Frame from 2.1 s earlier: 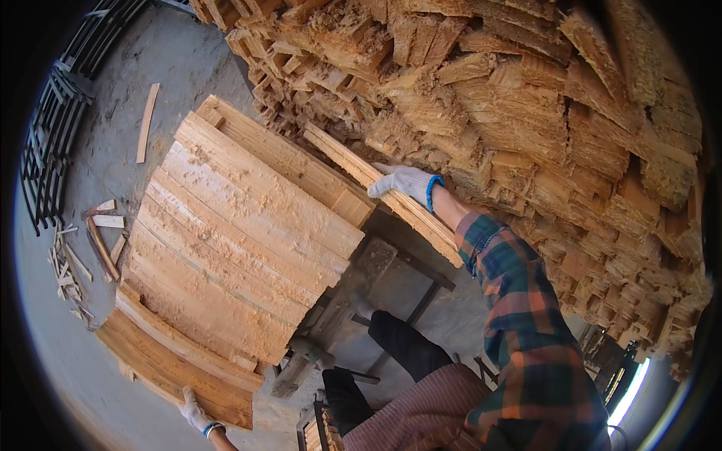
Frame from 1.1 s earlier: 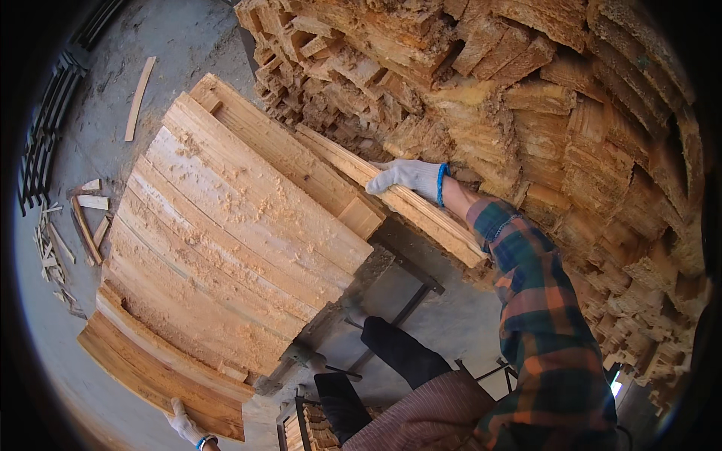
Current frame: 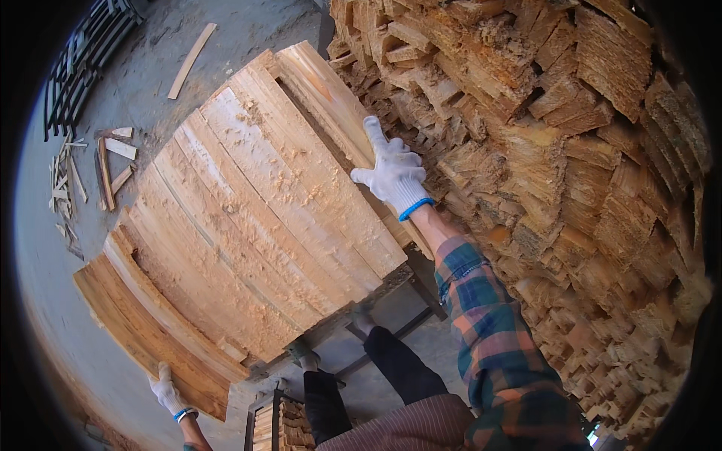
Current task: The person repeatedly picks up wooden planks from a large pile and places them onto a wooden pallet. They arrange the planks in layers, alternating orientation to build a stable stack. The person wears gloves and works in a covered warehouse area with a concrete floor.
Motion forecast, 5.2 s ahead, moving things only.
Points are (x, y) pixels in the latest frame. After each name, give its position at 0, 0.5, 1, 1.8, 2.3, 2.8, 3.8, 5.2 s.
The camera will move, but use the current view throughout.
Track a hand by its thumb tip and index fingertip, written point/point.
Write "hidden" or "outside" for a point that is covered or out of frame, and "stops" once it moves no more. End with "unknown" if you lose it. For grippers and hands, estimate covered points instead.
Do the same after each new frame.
pale wooden planks: (359, 133) (341, 118) (322, 119) (338, 127) (353, 132) (429, 197) (447, 256) (397, 298)
left hand: (162, 364)/(153, 358) (162, 366)/(153, 360) (159, 136)/(131, 127) (197, 101)/(188, 100) (321, 157)/(321, 127) (341, 148)/(335, 133) (355, 122)/(335, 109) (381, 133)/(350, 115)
right hand: (359, 179)/(377, 124) (347, 167)/(372, 106) (337, 165)/(354, 98) (335, 167)/(366, 98) (343, 165)/(376, 107) (441, 231)/(460, 202) (445, 244)/(452, 215) (398, 319)/(400, 305)

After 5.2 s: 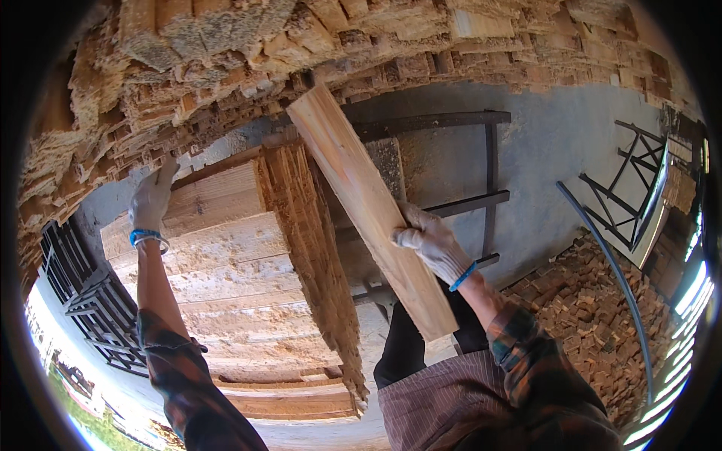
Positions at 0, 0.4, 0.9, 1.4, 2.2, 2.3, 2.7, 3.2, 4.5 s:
pale wooden planks: (372, 209) (386, 185) (404, 183) (354, 204) (438, 174) (473, 186) (170, 284) (164, 294) (164, 297)
left hand: (165, 160)/(159, 174) (143, 169)/(147, 182) (141, 136)/(146, 144) (148, 148)/(151, 154) (202, 165)/(188, 164) (199, 161)/(186, 163) (222, 234)/(206, 217) (210, 233)/(183, 221) (276, 417)/(277, 430)
right hand: (392, 233)/(391, 205) (394, 181)/(395, 159) (428, 182)/(417, 161) (380, 202)/(373, 177) (471, 200)/(457, 168) (517, 209)/(495, 171) (181, 273)/(143, 272) (164, 286)/(149, 301) (145, 272)/(140, 297)

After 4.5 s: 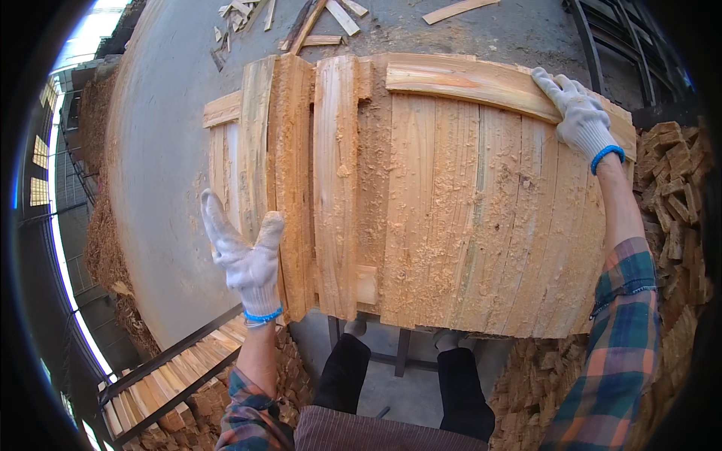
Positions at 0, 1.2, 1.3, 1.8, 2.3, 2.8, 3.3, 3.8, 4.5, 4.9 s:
pale wooden plank: hidden (491, 296) (499, 306) (505, 308) (519, 293) (500, 312) (500, 303) (490, 308) (504, 302) (487, 310)
darker wooden planks: (269, 180) (243, 180) (244, 177) (236, 183) (245, 177) (245, 171) (247, 179) (245, 178) (253, 182) (246, 175)
sawdust-covered wooden planks: (336, 186) (336, 186) (336, 186) (336, 186) (336, 186) (336, 186) (336, 186) (336, 186) (336, 186) (366, 168)
left hand: (296, 220)/(238, 189) (254, 212)/(235, 199) (256, 206)/(238, 195) (236, 205)/(228, 194) (255, 207)/(237, 198) (251, 206)/(236, 198) (252, 206)/(232, 196) (254, 205)/(237, 199) (264, 207)/(238, 197) (260, 209)/(229, 190)
right hand: (569, 122)/(541, 72) (530, 324)/(514, 275) (528, 318)/(514, 282) (509, 305)/(497, 280) (551, 307)/(540, 265) (522, 310)/(508, 286) (530, 310)/(513, 279) (519, 313)/(503, 286) (532, 319)/(521, 277) (286, 200)/(324, 179)

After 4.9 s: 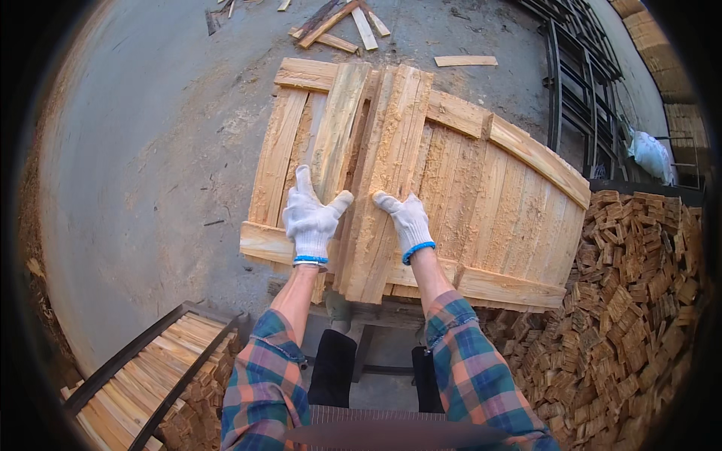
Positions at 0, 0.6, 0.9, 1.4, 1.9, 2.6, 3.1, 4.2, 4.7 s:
darker wooden planks: (333, 158) (322, 175) (324, 175) (272, 160) (272, 167) (266, 177) (260, 185) (275, 156) (257, 160)
sawdust-covered wooden planks: (386, 180) (407, 184) (407, 186) (340, 181) (337, 178) (330, 181) stops
orange-brown wooden plank: hidden hidden hidden hidden (371, 178) (214, 103) (232, 102) (382, 186) (361, 181)
left hand: (350, 197)/(301, 168) (319, 198)/(301, 168) (318, 198)/(303, 168) (279, 179)/(250, 169) (286, 180)/(265, 183) (283, 186)/(260, 192) (281, 188)/(259, 196) (261, 189)/(249, 190) (245, 190)/(240, 189)
right hand: (377, 194)/(398, 183) (418, 197)/(420, 199) (417, 200)/(418, 198) (357, 184)/(362, 185) (369, 179)/(372, 180) (209, 105)/(195, 94) (219, 133)/(222, 128) (374, 189)/(398, 174) (351, 190)/(383, 171)

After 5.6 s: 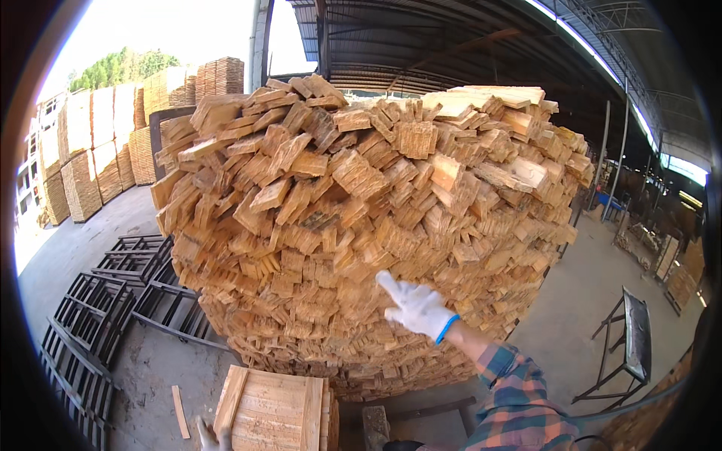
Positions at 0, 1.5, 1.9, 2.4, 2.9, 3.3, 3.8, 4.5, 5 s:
bundle of rough wooden planks: hidden (394, 105) (399, 111) (418, 106) (424, 126) (430, 144) (408, 199) (350, 402) (339, 420)
left hand: (227, 446)/(205, 438) (377, 116)/(376, 91) (413, 96)/(388, 91) (416, 97)/(395, 90) (410, 114)/(395, 117) (429, 168)/(397, 160) (401, 258)/(372, 234) (366, 450)/(346, 439) outside
right hand: (389, 312)/(385, 278) (400, 116)/(420, 83) (406, 96)/(425, 95) (416, 99)/(429, 107) (448, 140)/(456, 129) (469, 166)/(469, 161) (438, 218)/(420, 229) (394, 406)/(377, 414) (373, 413)/(361, 427)

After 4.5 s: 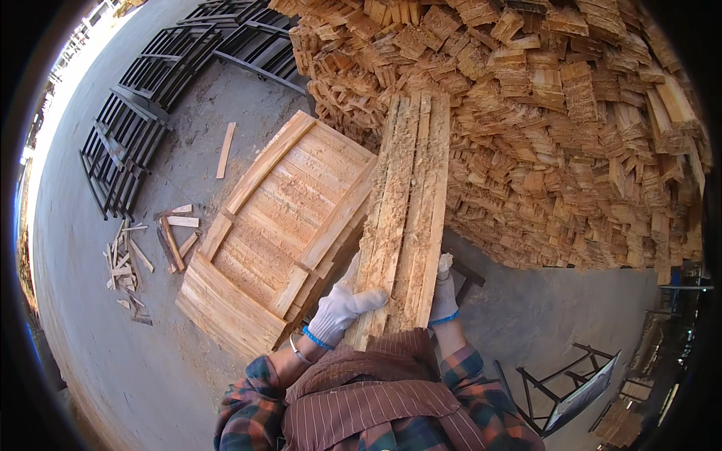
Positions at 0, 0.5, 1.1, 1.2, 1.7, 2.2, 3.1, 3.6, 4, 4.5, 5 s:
bundle of rough wooden planks: (404, 220) (376, 229) (410, 265) (412, 266) (412, 278) (288, 237) (270, 248) (268, 250) (267, 251) (271, 244) (262, 245)
left hand: (382, 297)/(369, 259) (368, 293)/(359, 274) (404, 265)/(407, 274) (405, 267)/(409, 276) (411, 279)/(398, 277) (315, 277)/(292, 267) (267, 286)/(250, 291) (271, 292)/(249, 290) (269, 292)/(250, 290) (219, 330)/(214, 347) (219, 329)/(215, 344)
right hand: (445, 258)/(418, 248) (417, 246)/(391, 249) (433, 259)/(425, 269) (432, 261)/(426, 270) (440, 279)/(425, 285) (319, 229)/(312, 228) (295, 218)/(295, 203) (285, 236)/(286, 223) (274, 249)/(270, 210) (278, 229)/(278, 198) (282, 231)/(268, 197)

